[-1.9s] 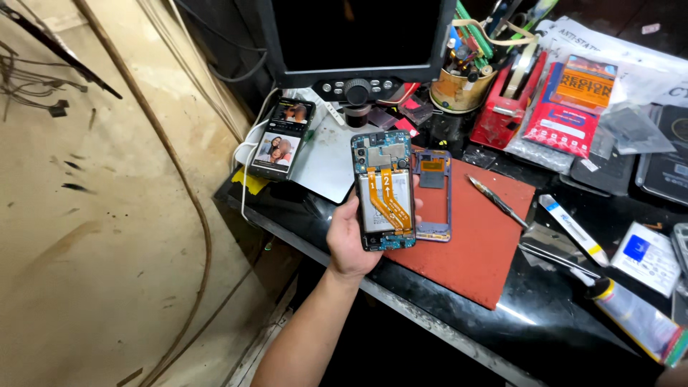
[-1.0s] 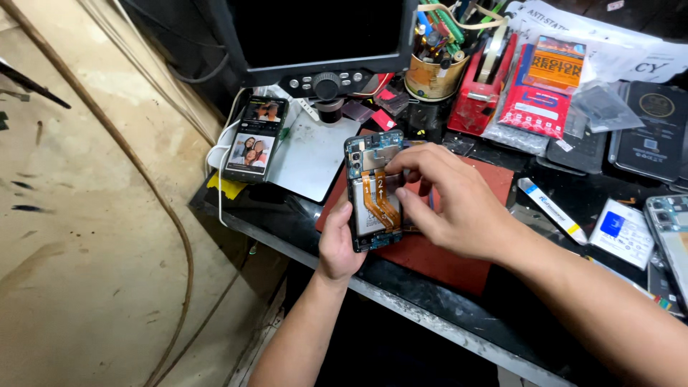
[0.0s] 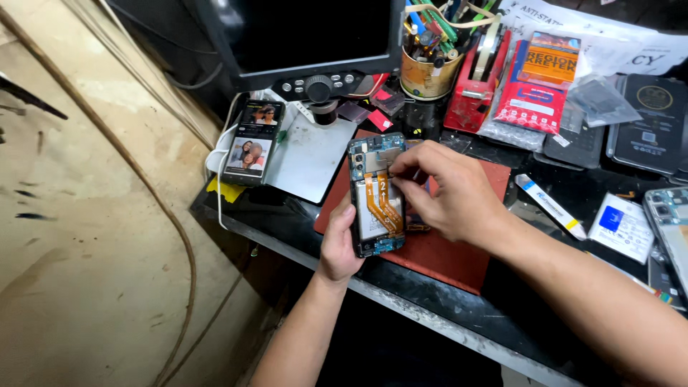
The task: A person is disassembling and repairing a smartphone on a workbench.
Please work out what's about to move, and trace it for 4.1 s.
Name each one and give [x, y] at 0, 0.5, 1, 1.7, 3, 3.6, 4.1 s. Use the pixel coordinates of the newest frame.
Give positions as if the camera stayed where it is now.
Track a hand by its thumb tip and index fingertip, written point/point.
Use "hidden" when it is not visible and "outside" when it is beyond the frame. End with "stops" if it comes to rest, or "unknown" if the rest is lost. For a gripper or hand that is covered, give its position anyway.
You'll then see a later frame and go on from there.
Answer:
left hand: [354, 208]/[380, 173] [354, 207]/[378, 174] [358, 210]/[381, 174] [358, 205]/[385, 174] [348, 200]/[371, 166] stops
right hand: [399, 180]/[394, 170] [402, 181]/[394, 173] [404, 187]/[395, 176] [400, 182]/[397, 175] [399, 177]/[392, 173] [406, 169]/[397, 165] [443, 90]/[447, 97]

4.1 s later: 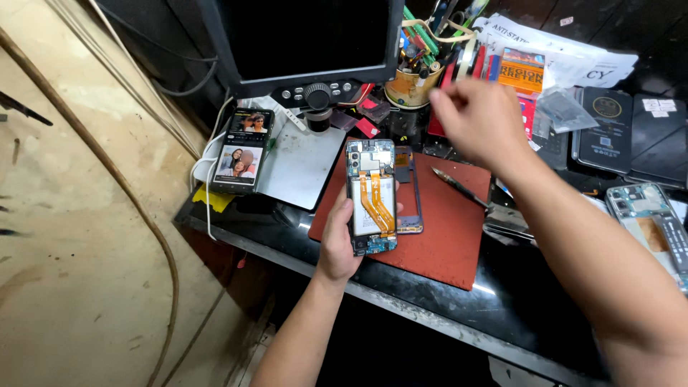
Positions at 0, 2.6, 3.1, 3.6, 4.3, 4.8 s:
thin stick-like tool: hidden hidden [450, 14] outside [551, 103] hidden
left hand: [351, 202]/[368, 168] [355, 201]/[380, 175] [352, 199]/[377, 172] [355, 200]/[377, 172] [354, 203]/[379, 176] [351, 208]/[369, 171]
right hand: [436, 97]/[439, 103] [549, 95]/[557, 87] outside outside [571, 119]/[567, 112] unknown

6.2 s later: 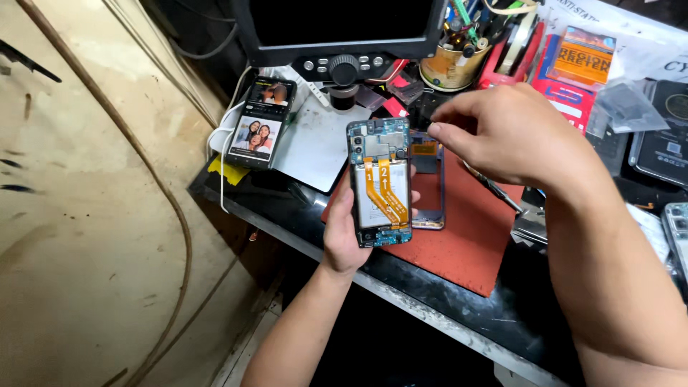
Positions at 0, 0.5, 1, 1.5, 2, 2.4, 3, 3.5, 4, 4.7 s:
opened smartphone with orange flex cables: [381, 183] [385, 182] [387, 181] [389, 182] [377, 180] [373, 178] [374, 178] [336, 184] [372, 198] [362, 221]
black smartphone playing a video: [260, 123] [260, 123] [260, 123] [260, 123] [260, 123] [260, 123] [260, 123] [260, 123] [264, 117] [278, 128]
left hand: [349, 188]/[384, 154] [357, 189]/[386, 156] [364, 189]/[389, 156] [368, 191]/[390, 160] [351, 190]/[372, 151] [347, 192]/[365, 154] [352, 188]/[367, 152] [304, 188]/[330, 173] [287, 142]/[218, 99] [296, 162]/[240, 98]
right hand: [433, 130]/[434, 123] [441, 152]/[421, 152] [426, 154]/[410, 145] [428, 152]/[412, 143] [414, 127]/[407, 115] [385, 160]/[379, 158] [380, 151]/[382, 153] [344, 192]/[332, 173] [380, 213]/[370, 186] [366, 227]/[360, 202]

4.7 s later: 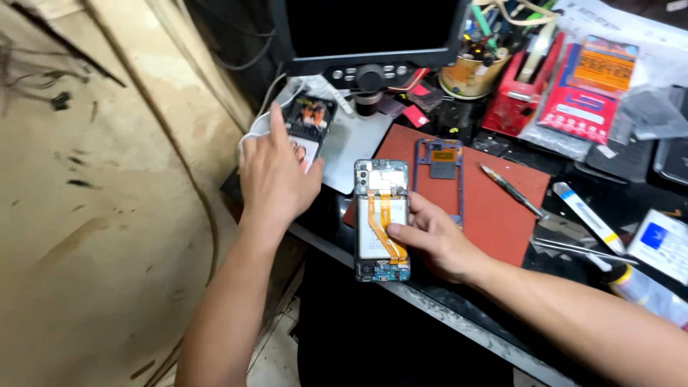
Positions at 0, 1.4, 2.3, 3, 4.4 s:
opened smartphone with orange flex cables: [383, 220] [441, 212] [420, 221] [371, 220] [377, 215]
black smartphone playing a video: [304, 134] hidden hidden [324, 164] [324, 164]
white cable with green-lit plug: [251, 173] [251, 173] [251, 173] [251, 173] [209, 180]
left hand: [321, 165]/[273, 106] [419, 238]/[405, 206] [415, 243]/[406, 215] [366, 243]/[362, 215] [224, 267]/[218, 264]
right hand: [387, 226]/[381, 203] [490, 254]/[484, 204] outside [365, 220]/[370, 231] [383, 220]/[378, 213]

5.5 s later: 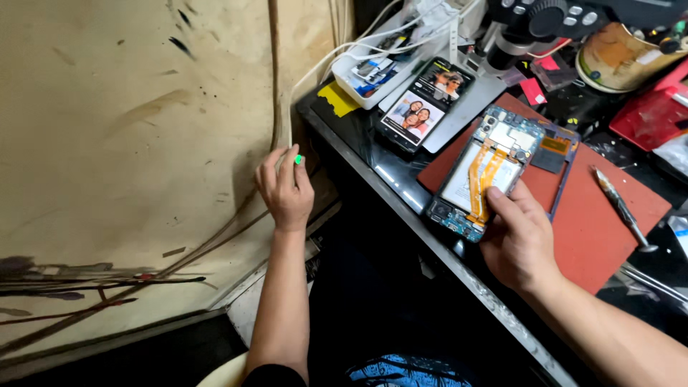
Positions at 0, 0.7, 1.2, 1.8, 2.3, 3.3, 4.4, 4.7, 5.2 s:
opened smartphone with orange flex cables: [485, 173] [483, 176] [487, 177] [496, 177] [494, 177] [500, 174] [537, 165] [531, 169] [527, 170]
white cable with green-lit plug: [295, 91] [327, 82] [335, 74] [348, 99] stops
white charging cable: hidden [366, 53] [347, 56] [321, 93] [315, 179] [364, 196] [373, 188] [372, 188] [373, 195]
left hand: [300, 159]/[297, 149] [308, 92]/[315, 78] [325, 73]/[321, 74] [306, 118]/[296, 121] [288, 244]/[287, 253] [389, 274]/[380, 269] [458, 231]/[452, 239] [455, 227]/[450, 238] [444, 219]/[448, 245]
right hand: [493, 186]/[483, 171] [492, 188]/[482, 173] [495, 186]/[482, 172] [499, 188]/[492, 179] [500, 189]/[492, 177] [505, 190]/[494, 169] [506, 186]/[531, 161] [500, 188]/[527, 166] [495, 191]/[524, 166]

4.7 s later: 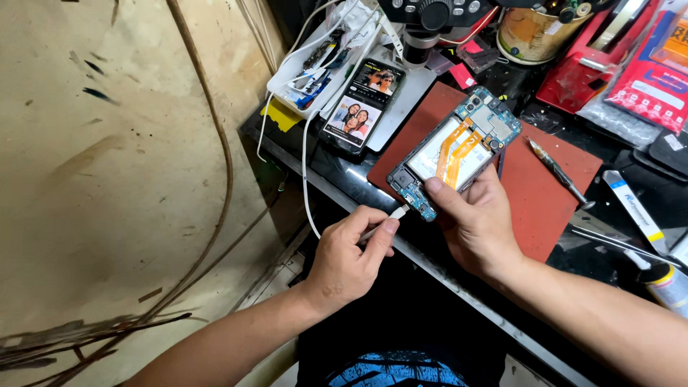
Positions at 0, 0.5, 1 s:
left hand: [394, 221]/[392, 232] [383, 215]/[394, 238] [381, 215]/[394, 243]
right hand: [428, 176]/[452, 150] [425, 180]/[450, 150] [420, 191]/[449, 153]

